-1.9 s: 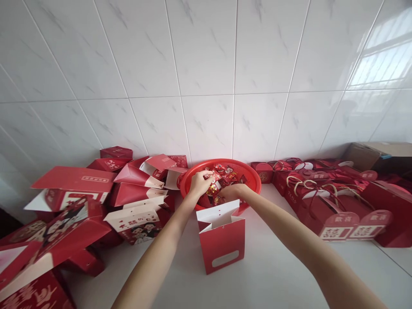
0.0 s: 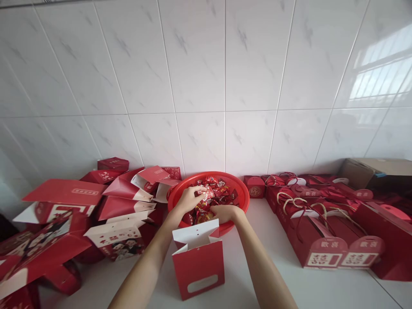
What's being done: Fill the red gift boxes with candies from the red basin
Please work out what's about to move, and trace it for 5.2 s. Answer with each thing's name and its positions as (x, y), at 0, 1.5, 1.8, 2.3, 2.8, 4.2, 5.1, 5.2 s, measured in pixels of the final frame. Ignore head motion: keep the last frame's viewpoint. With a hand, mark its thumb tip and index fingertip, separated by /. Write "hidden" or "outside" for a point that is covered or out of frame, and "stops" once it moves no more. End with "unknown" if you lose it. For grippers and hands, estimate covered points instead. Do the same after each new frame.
right hand: (210, 225)/(216, 220) (213, 228)/(208, 218) (215, 227)/(208, 218) (216, 227)/(209, 219) (216, 222)/(211, 217) (210, 230)/(213, 222) (216, 193)/(219, 192) (216, 190)/(219, 190)

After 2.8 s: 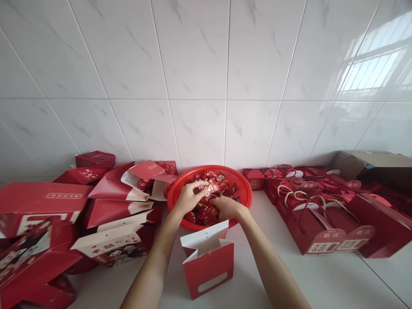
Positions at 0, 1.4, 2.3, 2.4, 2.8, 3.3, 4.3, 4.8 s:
bunch of red-wrapped candies: (209, 188) (205, 183) (208, 184) (209, 184) (213, 186) (218, 187) (211, 181) (211, 181)
left hand: (207, 189)/(210, 184) (204, 184)/(206, 181) (205, 185)/(208, 181) (206, 186)/(209, 181) (212, 190)/(217, 187) (220, 191)/(221, 190) (208, 182)/(209, 183) (207, 182)/(208, 183)
right hand: (219, 219)/(213, 213) (214, 226)/(217, 219) (220, 190)/(222, 189) (220, 187)/(222, 186) (224, 178)/(225, 180) (227, 175)/(227, 176) (227, 174)/(225, 177) (229, 175)/(221, 174)

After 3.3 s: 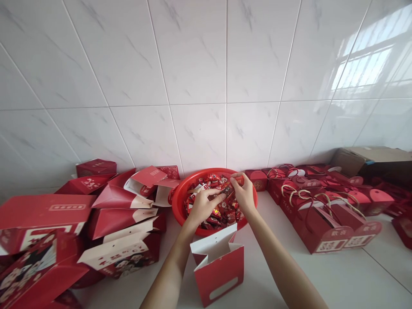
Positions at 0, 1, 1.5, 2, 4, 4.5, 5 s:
bunch of red-wrapped candies: (223, 190) (215, 184) (215, 184) (213, 183) (213, 187) stops
left hand: (225, 194)/(226, 193) (213, 185)/(213, 186) (212, 185)/(213, 186) (209, 184)/(210, 181) (211, 187)/(212, 186) (212, 188)/(214, 187) (212, 189)/(214, 188)

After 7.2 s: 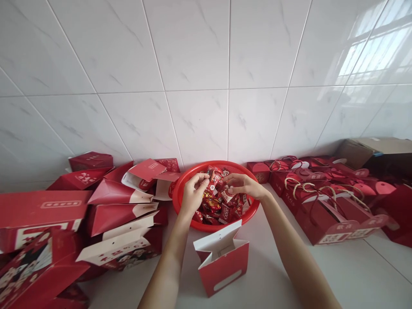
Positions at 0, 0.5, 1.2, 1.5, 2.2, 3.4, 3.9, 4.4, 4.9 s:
right hand: (228, 193)/(222, 183) (227, 189)/(223, 177) (227, 184)/(226, 175) (228, 182)/(228, 178) (232, 206)/(227, 208) (225, 176)/(225, 174) (242, 204)/(226, 199) (243, 208)/(237, 208) (238, 204)/(229, 204)

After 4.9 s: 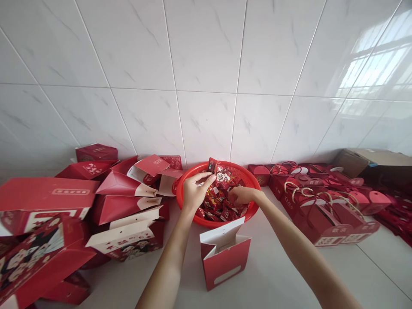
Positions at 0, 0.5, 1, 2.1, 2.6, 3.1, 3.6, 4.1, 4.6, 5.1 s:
bunch of red-wrapped candies: (218, 173) (217, 172) (219, 171) (220, 172) (226, 178) (240, 194) (252, 193) (235, 213) (234, 213) hidden
left hand: (215, 176)/(214, 174) (214, 176)/(213, 174) (214, 175)/(213, 173) (215, 178)/(211, 172) (220, 185)/(216, 180) (239, 203)/(234, 200) (227, 220)/(225, 226) (224, 244)/(221, 225) (222, 248)/(222, 225) (222, 248)/(222, 224)
right hand: (239, 203)/(229, 203) (227, 203)/(217, 202) (225, 191)/(223, 191) (234, 214)/(235, 223) (236, 212)/(230, 199) (236, 206)/(231, 180) (247, 198)/(248, 195) (225, 224)/(224, 212) (223, 224)/(229, 221) (233, 224)/(224, 215)

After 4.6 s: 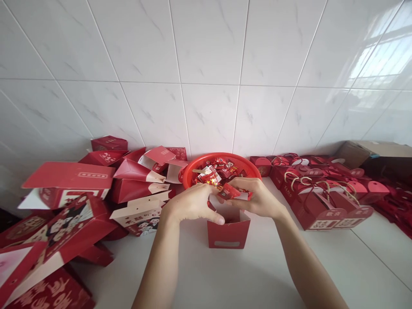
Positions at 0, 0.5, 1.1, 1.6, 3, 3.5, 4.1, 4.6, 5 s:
red gift box with oval window: (228, 227) (228, 226) (228, 221) (234, 204) (243, 203) (245, 199) outside (399, 202) (368, 201)
left hand: (224, 222)/(224, 205) (223, 222)/(224, 205) (222, 198)/(227, 201) (224, 172)/(221, 156) (227, 172)/(227, 163) (230, 175)/(231, 161) (244, 192)/(246, 192) (244, 198)/(247, 205) (244, 200)/(248, 202)
right hand: (224, 201)/(230, 200) (233, 202)/(226, 194) (242, 201)/(234, 176) (243, 175)/(239, 164) (252, 168)/(247, 171) (255, 169)/(251, 174) outside unknown

